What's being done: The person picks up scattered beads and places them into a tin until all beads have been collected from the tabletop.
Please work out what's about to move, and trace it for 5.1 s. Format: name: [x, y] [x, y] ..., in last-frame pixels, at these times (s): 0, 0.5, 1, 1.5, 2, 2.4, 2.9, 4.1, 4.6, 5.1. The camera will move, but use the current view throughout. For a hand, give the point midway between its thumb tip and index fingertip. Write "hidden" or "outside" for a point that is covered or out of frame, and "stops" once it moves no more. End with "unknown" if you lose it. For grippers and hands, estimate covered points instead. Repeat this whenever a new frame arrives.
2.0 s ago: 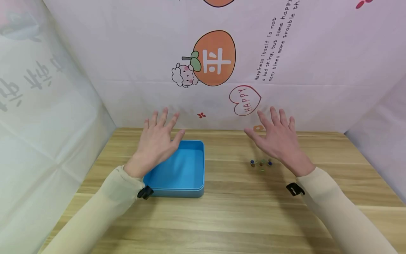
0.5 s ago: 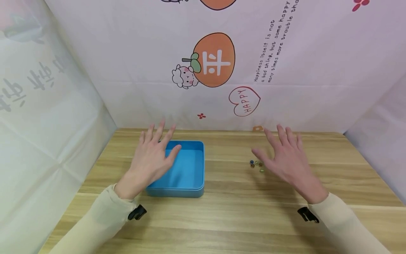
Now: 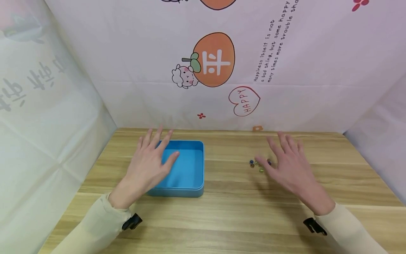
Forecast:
left hand: [180, 142] [170, 153] [160, 165] [156, 174] [157, 175] [161, 173] stops
right hand: [267, 148] [267, 156] [272, 161] [272, 163] [271, 165] [271, 165] [270, 165] [267, 169] stops

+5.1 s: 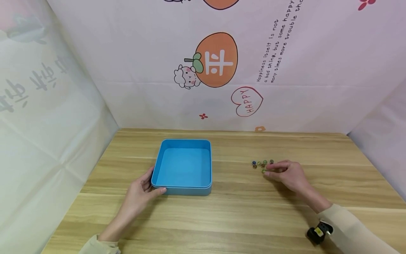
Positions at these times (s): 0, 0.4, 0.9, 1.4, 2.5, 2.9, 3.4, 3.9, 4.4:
yellow-green glass bead: [264, 171] [264, 171] [264, 171] [264, 170] [265, 169] [263, 165] [256, 160] [248, 157] [241, 153]
right hand: [269, 171] [269, 172] [269, 172] [268, 172] [269, 170] [267, 166] [262, 160] [253, 158] [246, 154]

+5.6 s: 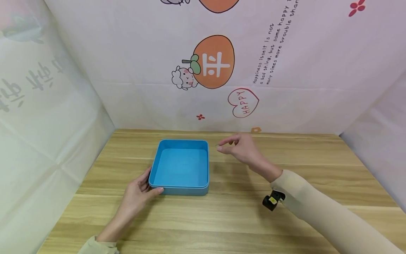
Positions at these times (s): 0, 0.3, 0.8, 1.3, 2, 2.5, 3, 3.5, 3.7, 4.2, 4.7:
yellow-green glass bead: [218, 146] [210, 145] [197, 144] [184, 147] [174, 153] [172, 157] [171, 159] [173, 159] [173, 159] [175, 159] [181, 162]
right hand: [222, 148] [215, 147] [203, 146] [189, 149] [180, 155] [179, 157] [177, 159] [179, 158] [179, 159] [181, 160] [180, 151]

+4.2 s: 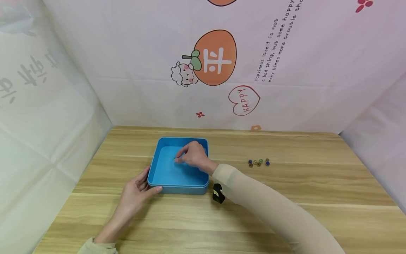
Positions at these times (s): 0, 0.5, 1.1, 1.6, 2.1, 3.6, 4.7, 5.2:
right hand: [180, 158] [179, 150] [207, 152] [231, 156] [251, 158] [274, 160] [273, 164] [272, 165]

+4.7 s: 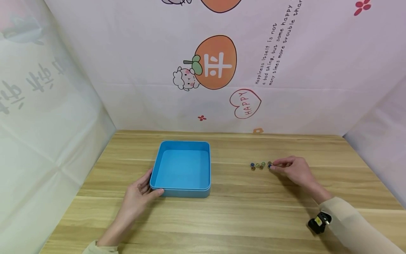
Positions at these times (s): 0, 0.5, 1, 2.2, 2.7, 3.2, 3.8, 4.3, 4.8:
dark blue glass bead: [270, 167] [270, 167] [270, 166] [271, 166] [270, 166] [269, 166] [271, 163] [265, 155] [249, 146]
right hand: [275, 167] [274, 168] [275, 168] [276, 168] [274, 168] [273, 168] [275, 165] [269, 157] [254, 148]

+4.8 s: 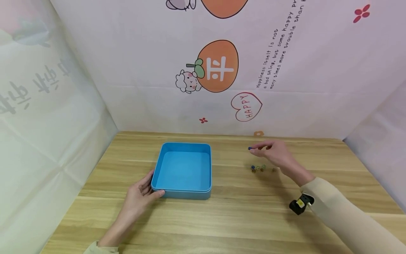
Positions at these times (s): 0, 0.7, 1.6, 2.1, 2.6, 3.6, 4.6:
dark blue glass bead: [250, 148] [226, 143] [200, 143] [190, 146] [181, 151] [176, 161] [181, 169]
right hand: [255, 150] [231, 146] [205, 144] [194, 147] [186, 152] [181, 162] [198, 158]

